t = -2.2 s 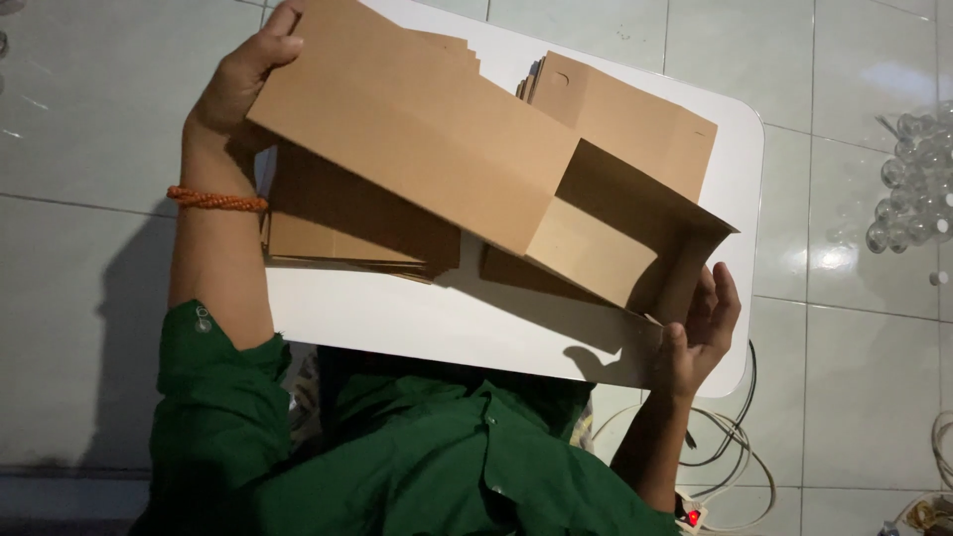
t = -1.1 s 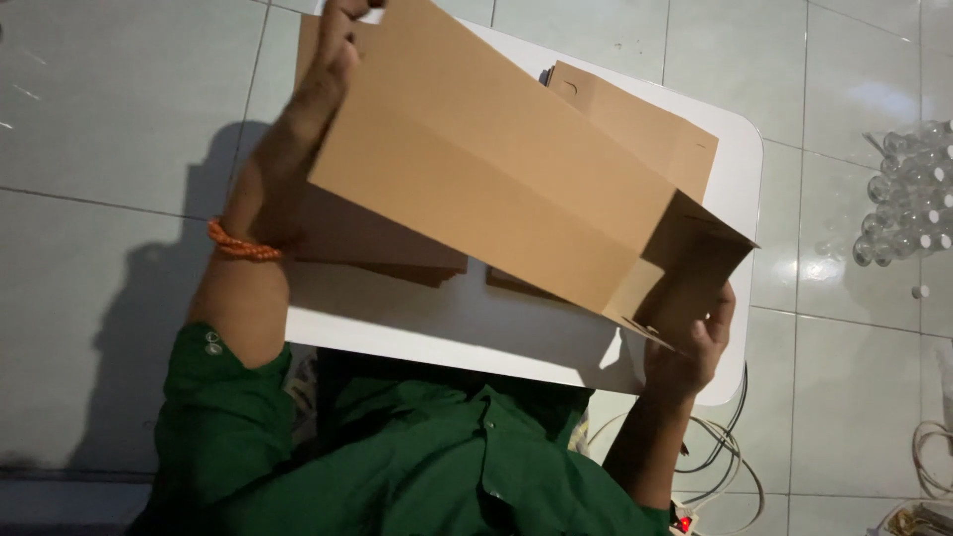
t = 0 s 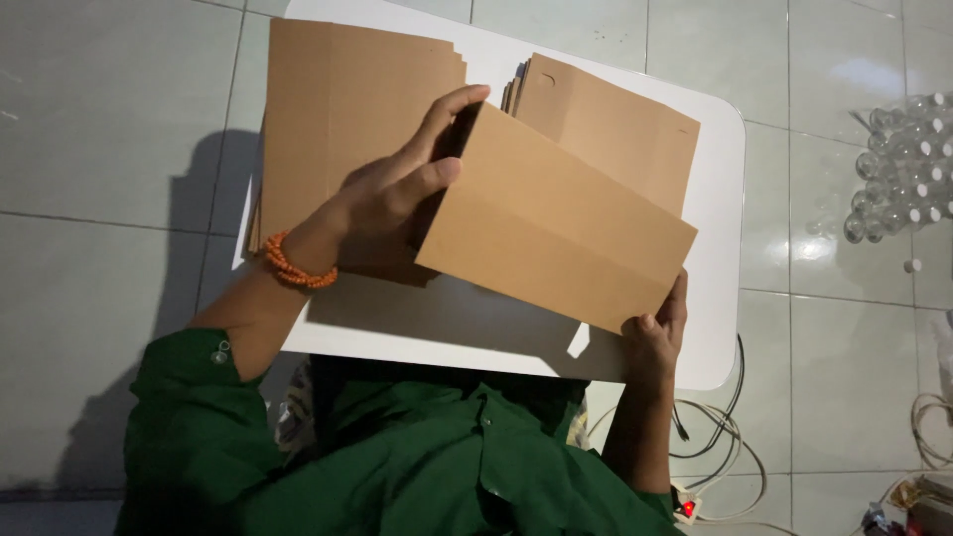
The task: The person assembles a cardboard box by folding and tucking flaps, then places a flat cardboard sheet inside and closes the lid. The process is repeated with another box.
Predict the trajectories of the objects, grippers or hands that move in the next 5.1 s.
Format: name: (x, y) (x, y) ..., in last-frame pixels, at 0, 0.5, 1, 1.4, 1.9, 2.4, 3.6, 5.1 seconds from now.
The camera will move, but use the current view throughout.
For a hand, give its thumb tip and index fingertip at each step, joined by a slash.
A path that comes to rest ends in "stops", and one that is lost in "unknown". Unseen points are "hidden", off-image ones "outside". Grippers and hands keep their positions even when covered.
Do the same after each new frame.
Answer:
brown cardboard box sleeve: (551, 217) (545, 206) (554, 202) (553, 213) (556, 206) (572, 202) (569, 208) (551, 205)
left hand: (457, 169)/(485, 96) (446, 125)/(460, 111) (444, 124)/(470, 111) (449, 127)/(447, 149) (432, 124)/(445, 136) (436, 119)/(440, 103) (463, 195)/(433, 216) (627, 291)/(671, 265)
right hand: (642, 315)/(650, 267) (647, 323)/(637, 262) (661, 293)/(641, 272) (665, 288)/(637, 259) (665, 294)/(663, 261) (667, 285)/(666, 290) (686, 299)/(660, 305) (660, 294)/(691, 270)

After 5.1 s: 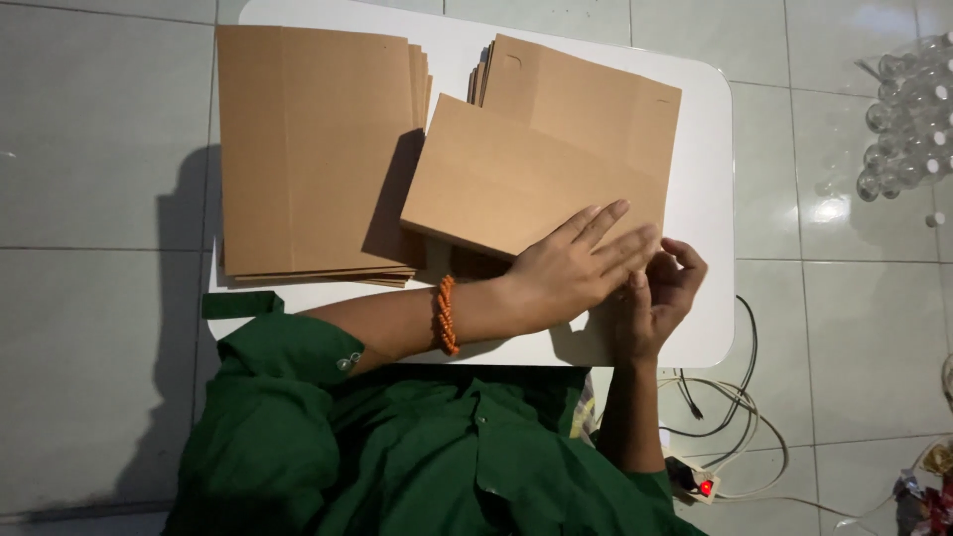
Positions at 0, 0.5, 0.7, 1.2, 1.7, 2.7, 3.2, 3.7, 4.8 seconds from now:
brown cardboard box sleeve: (524, 194) (518, 190) (509, 191) (514, 189) (518, 189) (547, 198) (549, 191) (546, 189) (544, 176)
left hand: (610, 275)/(651, 245) (625, 273)/(637, 251) (560, 307)/(637, 236) (598, 292)/(637, 263) (618, 305)/(629, 300) (472, 115)/(450, 80) (462, 159)/(394, 120) (600, 272)/(583, 142) (647, 264)/(659, 257)
right hand: (641, 276)/(672, 248) (653, 280)/(627, 262) (634, 306)/(623, 280) (674, 284)/(658, 261) (675, 281)/(654, 263) (650, 289)/(645, 287) (624, 284)/(632, 273) (624, 293)/(626, 276) (616, 273)/(671, 238)

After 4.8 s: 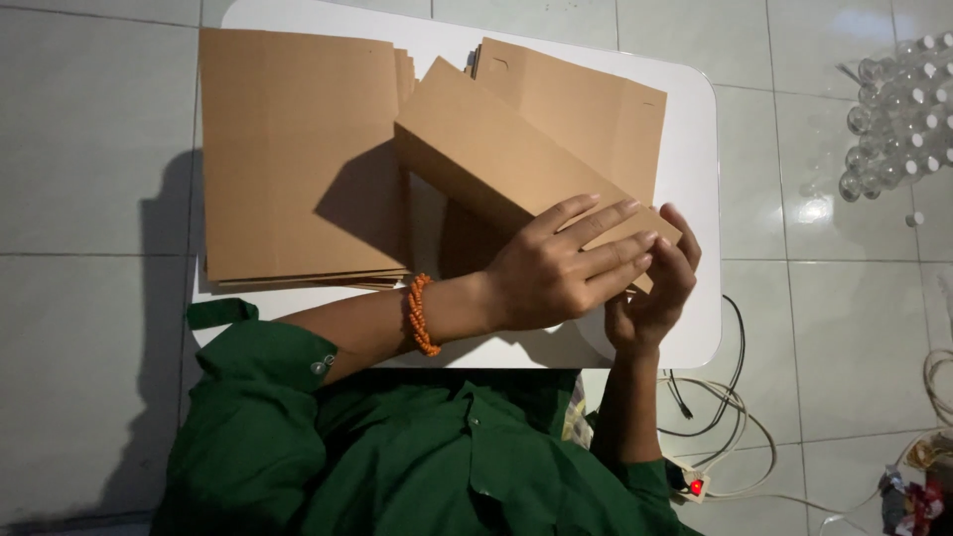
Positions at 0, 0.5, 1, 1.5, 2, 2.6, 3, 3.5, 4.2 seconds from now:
brown cardboard box sleeve: (533, 176) (534, 175) (540, 179) (576, 143) (526, 122) (673, 140) (654, 142) (515, 193) (463, 167)
left hand: (636, 263)/(648, 256) (559, 210)/(558, 211) (446, 122)/(451, 135) (447, 144)/(450, 130) (487, 172)/(446, 91) (521, 238)/(492, 213) (517, 223)/(486, 236) (435, 134)/(399, 167) (331, 102)/(327, 38)
right hand: (606, 273)/(660, 238) (604, 285)/(646, 248) (619, 284)/(648, 259) (615, 266)/(632, 295) (579, 274)/(646, 237) (607, 263)/(695, 210) (588, 270)/(673, 204) (536, 317)/(569, 225) (576, 312)/(559, 237)

